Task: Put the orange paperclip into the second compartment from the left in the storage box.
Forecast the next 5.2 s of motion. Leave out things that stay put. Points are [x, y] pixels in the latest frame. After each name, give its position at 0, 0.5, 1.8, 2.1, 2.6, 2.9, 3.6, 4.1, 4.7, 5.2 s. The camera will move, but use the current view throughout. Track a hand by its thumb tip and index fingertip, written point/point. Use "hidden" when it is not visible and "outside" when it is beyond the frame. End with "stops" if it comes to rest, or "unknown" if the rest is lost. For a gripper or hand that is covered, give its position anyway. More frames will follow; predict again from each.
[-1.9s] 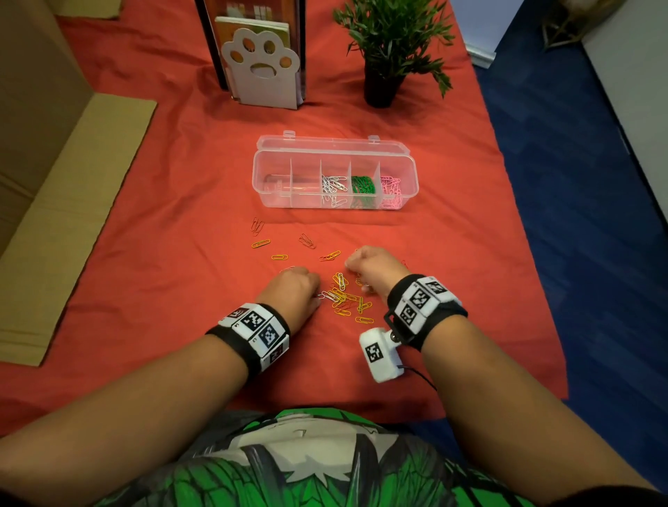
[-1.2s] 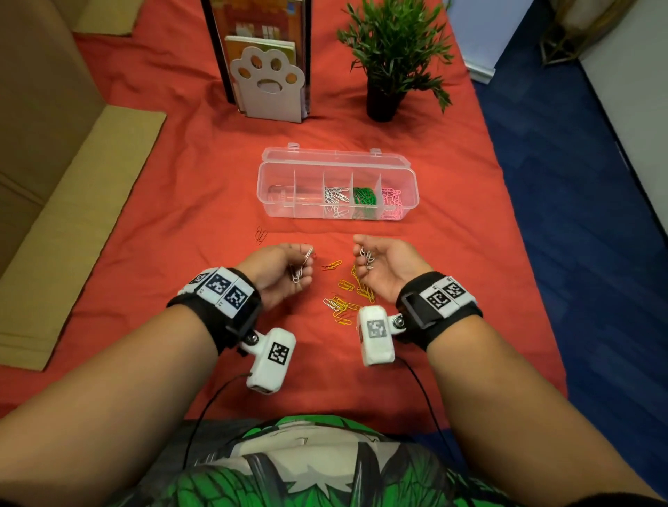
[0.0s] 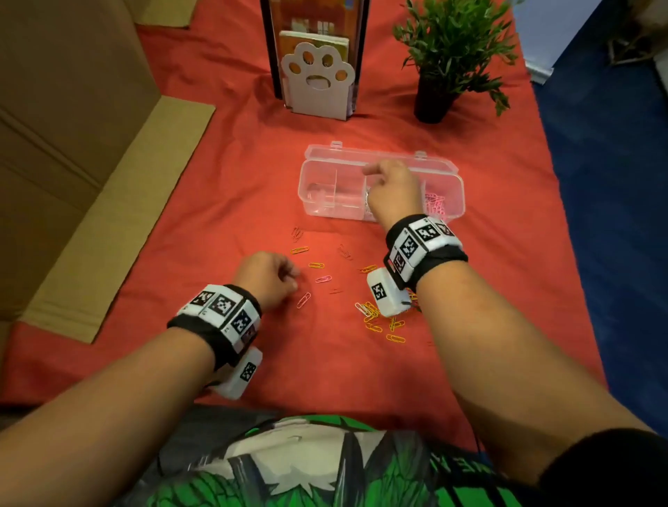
left hand: [292, 283]/[299, 278] [301, 300]/[301, 300] [345, 251]/[352, 249] [335, 230]/[342, 227] [336, 184]/[334, 179] [280, 232]/[281, 222] [292, 232]/[294, 227] [291, 231]/[293, 225] [293, 283]/[297, 291] [300, 310]/[289, 304]
right hand: [383, 187]/[361, 173] [324, 279]/[321, 272] [449, 213]/[439, 213] [457, 187]/[447, 185] [389, 257]/[376, 258] [355, 251]/[349, 241] [343, 263]/[339, 264] [338, 282]/[335, 277] [424, 284]/[420, 287] [425, 339]/[425, 325]

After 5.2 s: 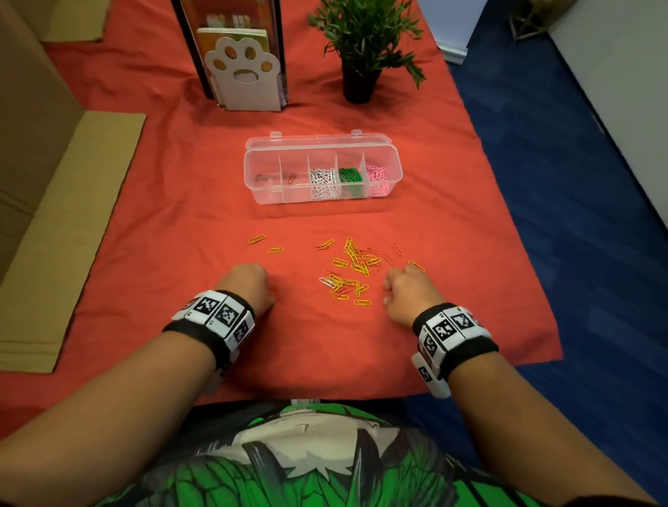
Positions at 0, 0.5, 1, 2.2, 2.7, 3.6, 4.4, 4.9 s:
left hand: [268, 294]/[257, 292] [317, 270]/[328, 271] [330, 282]/[317, 270] [335, 270]/[330, 264] [332, 239]/[340, 238] [347, 247]/[345, 246] [340, 235]/[344, 238] [362, 264]/[347, 266]
right hand: [390, 296]/[388, 285] [393, 285]/[389, 289] [396, 255]/[396, 254] [373, 249]/[371, 237] [381, 248]/[370, 250] [379, 236]/[377, 236] [391, 241]/[386, 244] [375, 269]/[391, 258]

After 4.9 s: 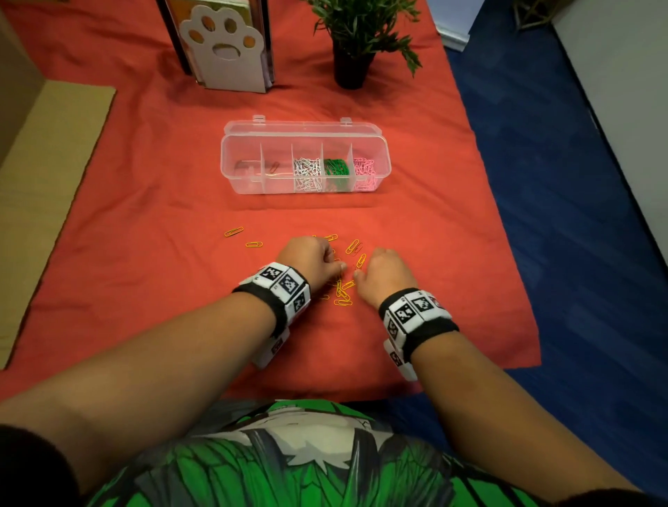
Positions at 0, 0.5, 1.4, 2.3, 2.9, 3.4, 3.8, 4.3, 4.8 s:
left hand: [343, 263]/[328, 265] [343, 271]/[346, 267] [331, 271]/[326, 267] [257, 133]/[268, 140] [252, 263]/[254, 256] [297, 297]/[302, 276] [271, 272]/[281, 262] [327, 300]/[317, 282] [298, 265]/[300, 259]
right hand: [357, 268]/[375, 257] [369, 266]/[368, 253] [374, 227]/[365, 220] [349, 181]/[335, 175] [298, 152]/[277, 143] [345, 280]/[334, 282] [349, 276]/[329, 264] [354, 249]/[368, 236] [353, 242]/[362, 237]

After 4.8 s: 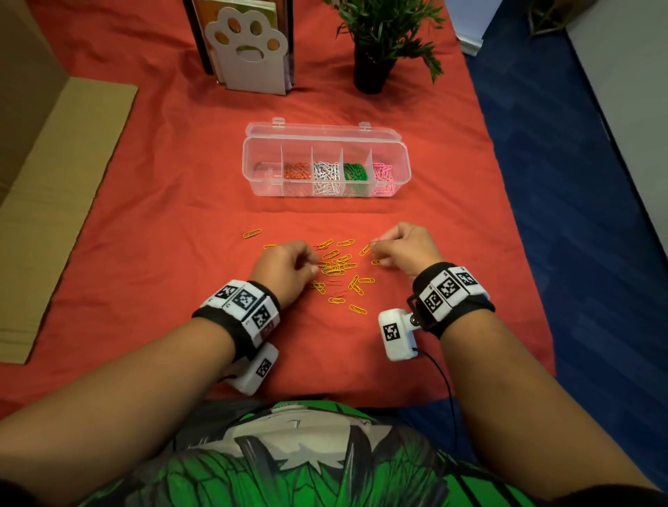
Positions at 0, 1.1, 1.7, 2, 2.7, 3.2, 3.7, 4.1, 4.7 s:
left hand: [316, 269]/[318, 264] [330, 294]/[338, 284] [301, 251]/[313, 247] [313, 235]/[315, 242] [292, 237]/[291, 241] [289, 242]/[284, 247] [287, 153]/[287, 163] [263, 160]/[282, 140] [274, 276]/[285, 260]
right hand: [370, 248]/[381, 243] [354, 281]/[345, 274] [358, 285]/[355, 277] [353, 279]/[346, 273] [344, 268]/[334, 269] [337, 272]/[336, 259] [339, 232]/[340, 238] [308, 149]/[299, 158] [314, 269]/[306, 268]

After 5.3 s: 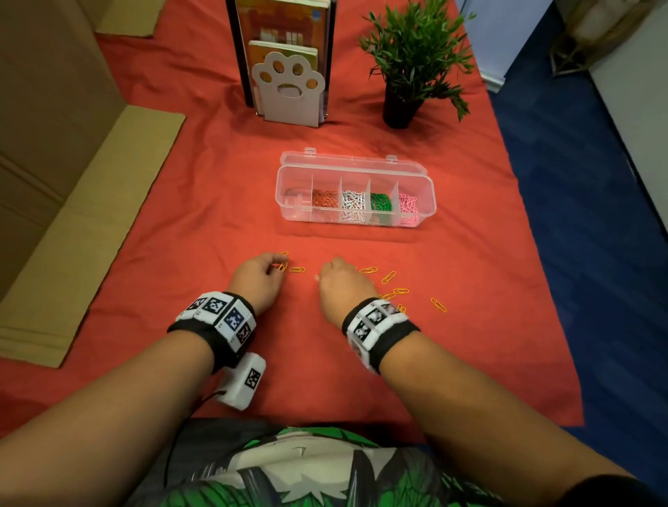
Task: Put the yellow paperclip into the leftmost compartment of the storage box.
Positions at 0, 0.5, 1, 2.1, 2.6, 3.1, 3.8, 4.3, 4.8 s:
bunch of yellow paperclips: [280, 267] [280, 250] hidden hidden hidden hidden hidden hidden hidden
bunch of yellow paperclips: hidden hidden hidden hidden hidden [415, 311] [408, 294] [404, 283] hidden
left hand: [280, 271]/[291, 262] [275, 249]/[281, 244] [286, 263]/[288, 256] [336, 308]/[332, 303] [357, 305]/[353, 312] [361, 321]/[356, 323] [308, 271]/[298, 268] [322, 264]/[332, 260] [350, 289]/[346, 281]
right hand: [324, 275]/[325, 271] [380, 200]/[372, 203] [434, 296]/[433, 283] [392, 310]/[386, 309] [379, 329]/[375, 320] [408, 295]/[403, 291] [368, 288]/[368, 274] [401, 271]/[394, 268] [391, 300]/[391, 295]

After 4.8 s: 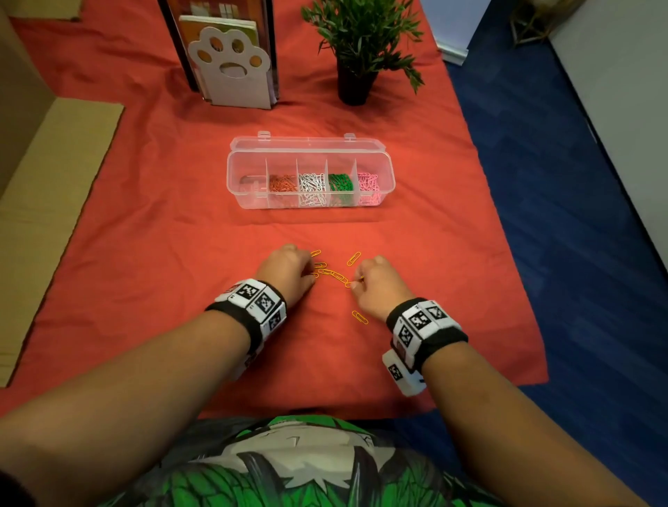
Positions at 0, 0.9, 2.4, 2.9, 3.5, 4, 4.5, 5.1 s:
bunch of yellow paperclips: hidden hidden hidden [296, 259] [306, 275] [314, 283] [303, 278] [291, 273]
left hand: [315, 274]/[310, 266] [323, 259]/[319, 250] [321, 267]/[308, 264] [291, 256]/[303, 257] [304, 275]/[299, 269] [316, 265]/[325, 270] [352, 297]/[344, 289] [301, 252]/[312, 255]
right hand: [357, 281]/[357, 276] [367, 250]/[362, 253] [350, 270]/[345, 265] [360, 264]/[352, 261] [363, 312]/[361, 307] [381, 260]/[380, 269] [368, 258]/[366, 260] [351, 250]/[354, 239]

